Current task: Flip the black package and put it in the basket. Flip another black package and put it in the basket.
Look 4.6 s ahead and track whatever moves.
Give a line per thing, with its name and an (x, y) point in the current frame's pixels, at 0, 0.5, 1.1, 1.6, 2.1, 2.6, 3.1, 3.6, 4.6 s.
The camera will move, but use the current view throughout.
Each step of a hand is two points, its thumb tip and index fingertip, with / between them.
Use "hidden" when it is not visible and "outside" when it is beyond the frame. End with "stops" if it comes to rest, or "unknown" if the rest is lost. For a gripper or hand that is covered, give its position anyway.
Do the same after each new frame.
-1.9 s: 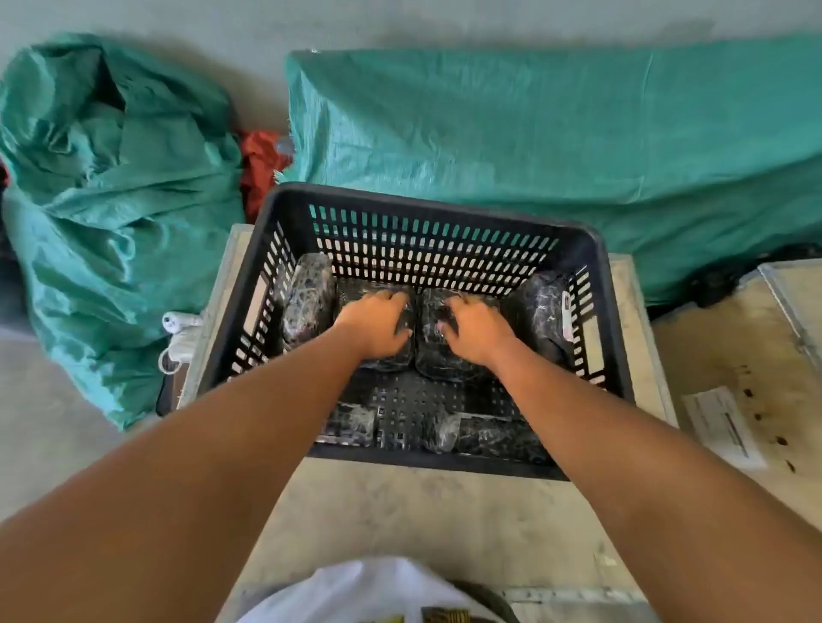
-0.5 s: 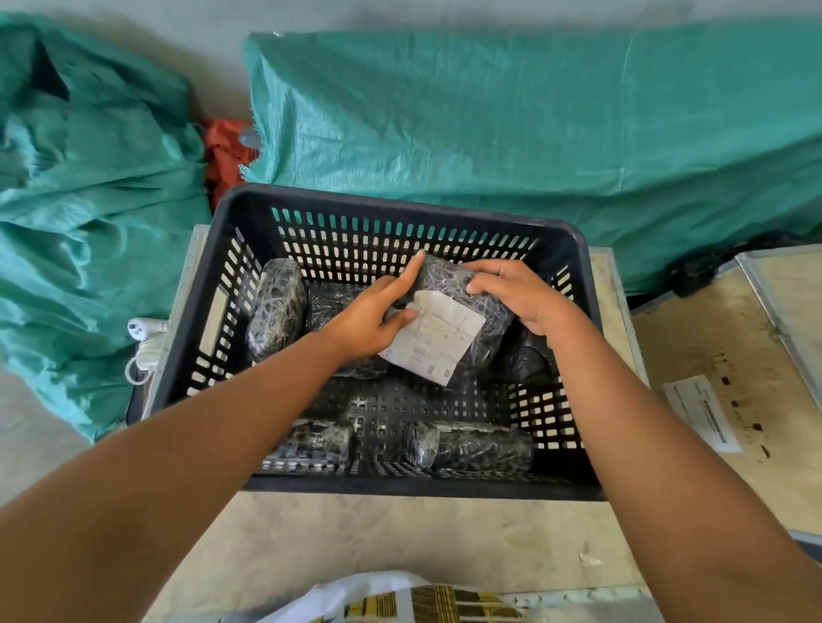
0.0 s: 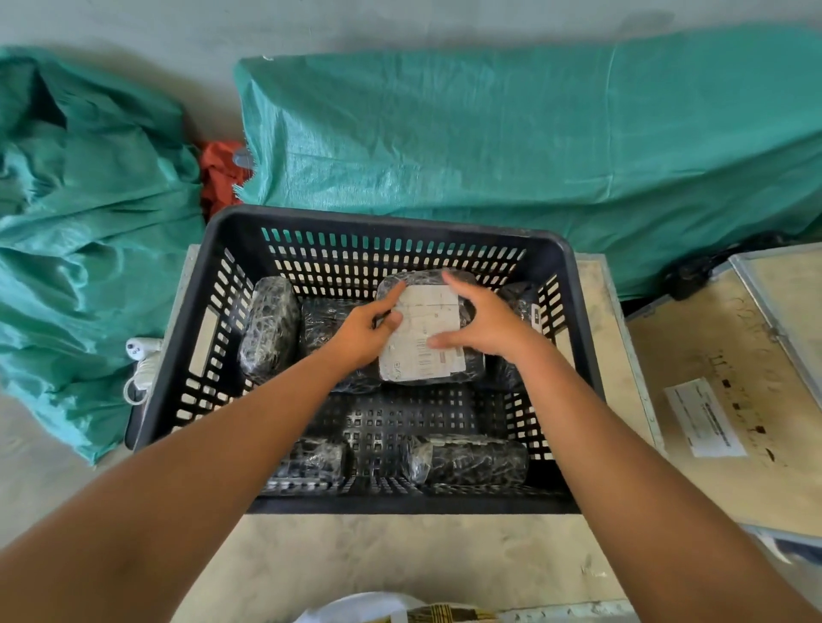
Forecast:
black mailer package with red-printed label: (516, 328) (516, 328) (507, 330) (510, 330) (544, 298) (495, 299) (442, 330) (431, 331) (430, 386)
left hand: (402, 316)/(401, 283) (419, 370)/(418, 304) (427, 385)/(441, 330) (437, 384)/(445, 324) (498, 360)/(494, 271) (420, 283)/(431, 209) (412, 331)/(415, 292) (421, 345)/(412, 297) (424, 472)/(466, 451)
right hand: (428, 348)/(443, 276) (436, 369)/(449, 297) (487, 320)/(502, 281) (483, 340)/(503, 291) (531, 258)/(557, 227) (498, 319)/(510, 247) (454, 368)/(469, 307) (441, 367)/(457, 309) (501, 477)/(482, 457)

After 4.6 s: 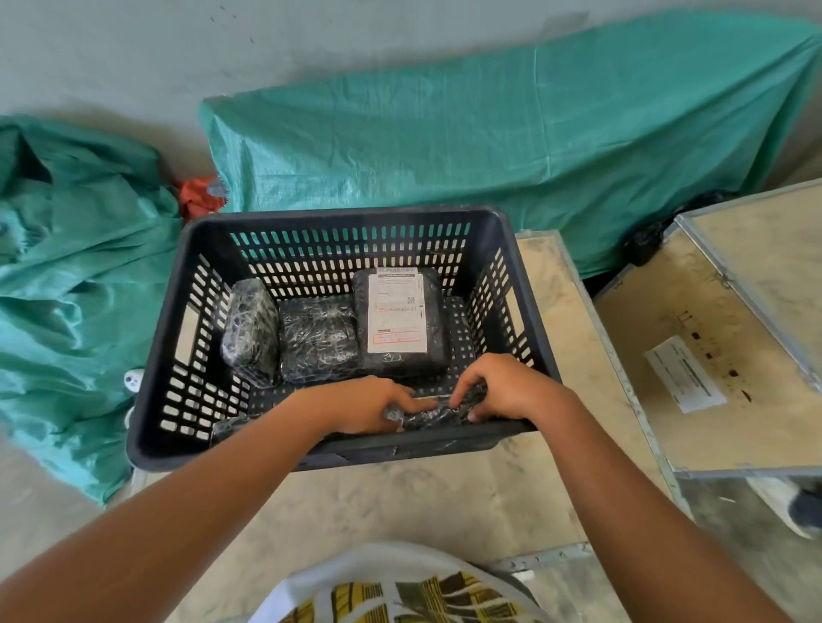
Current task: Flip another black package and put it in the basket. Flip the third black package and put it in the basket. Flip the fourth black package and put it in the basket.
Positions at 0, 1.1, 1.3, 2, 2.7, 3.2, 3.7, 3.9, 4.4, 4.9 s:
black wrapped package with barcode label: (434, 411) (400, 290) (407, 284) (404, 297) stops
black wrapped package with white label: (319, 339) (319, 339) (319, 339) (319, 339) (319, 339) (304, 339) (321, 336) (324, 336) (303, 320) (321, 306)
left hand: (399, 427)/(436, 404) (359, 223)/(369, 178) (371, 229)/(364, 169) (391, 322)/(374, 261) (372, 313)/(362, 266) (207, 317)/(210, 281) (187, 334)/(192, 283) (187, 336)/(192, 286) (202, 313)/(199, 268) (293, 316)/(276, 240)
right hand: (468, 421)/(448, 406) (432, 314)/(426, 251) (439, 305)/(436, 245) (423, 301)/(417, 253) (412, 310)/(413, 275) (292, 352)/(286, 319) (329, 386)/(303, 336) (329, 378)/(305, 335) (302, 314)/(293, 283) (345, 261)/(321, 252)

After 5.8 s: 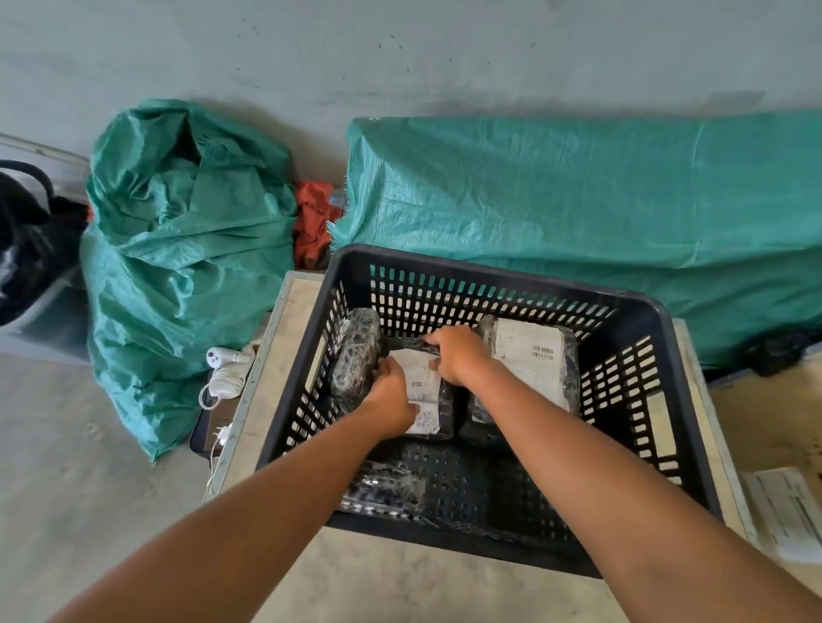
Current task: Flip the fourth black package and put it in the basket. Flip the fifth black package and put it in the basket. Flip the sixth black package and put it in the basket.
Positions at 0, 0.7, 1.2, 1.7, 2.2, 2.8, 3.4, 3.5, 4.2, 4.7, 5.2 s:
black wrapped package with white label: (417, 389) (419, 381) (419, 382) (410, 418) stops
black wrapped package with barcode label: (356, 356) (356, 356) (356, 356) (355, 360) (357, 363) (383, 393) (455, 396) (453, 373) (413, 364) stops
left hand: (411, 410)/(384, 355) (386, 409)/(396, 355) (404, 384)/(402, 333) (326, 356)/(327, 302) (319, 362)/(324, 304) (334, 359)/(319, 302) (420, 421)/(417, 272) (422, 407)/(410, 259) (406, 386)/(397, 308) (406, 387)/(401, 317) (409, 376)/(395, 311)
right hand: (434, 365)/(425, 335) (437, 395)/(437, 386) (427, 401)/(427, 385) (336, 370)/(357, 330) (340, 383)/(358, 347) (416, 370)/(409, 333) (521, 294)/(490, 267) (513, 267)/(496, 232) (416, 401)/(445, 332) (419, 390)/(445, 335) (423, 395)/(435, 343)

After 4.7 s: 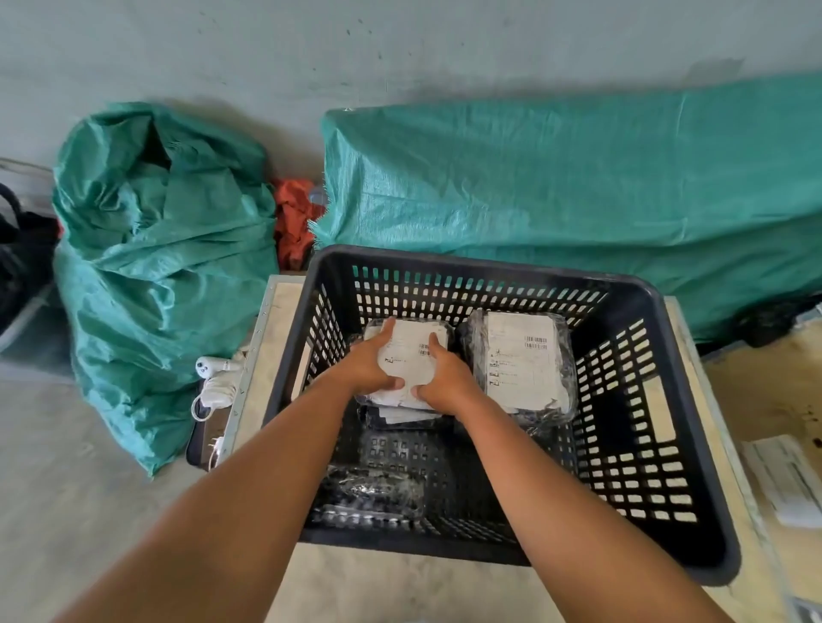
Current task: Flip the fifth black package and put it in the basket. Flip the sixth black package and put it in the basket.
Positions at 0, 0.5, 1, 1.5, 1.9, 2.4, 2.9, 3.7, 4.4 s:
black wrapped package with barcode label: (405, 364) (403, 369) (403, 419) stops
black wrapped package with barcode label: (371, 495) (371, 495) (371, 495) (374, 484) (385, 469) (400, 408) (437, 342) (413, 344) (412, 350)
left hand: (399, 388)/(390, 316) (402, 377)/(382, 311) (364, 472)/(381, 424) (347, 494)/(389, 443) (357, 470)/(396, 415) (372, 361)/(422, 316) (401, 364)/(417, 257) (392, 366)/(393, 298) (396, 370)/(389, 304)
right hand: (413, 391)/(436, 332) (417, 396)/(426, 341) (421, 461)/(411, 433) (407, 492)/(391, 473) (413, 463)/(398, 442) (459, 408)/(455, 358) (485, 364)/(496, 298) (424, 359)/(436, 305) (423, 361)/(438, 312)

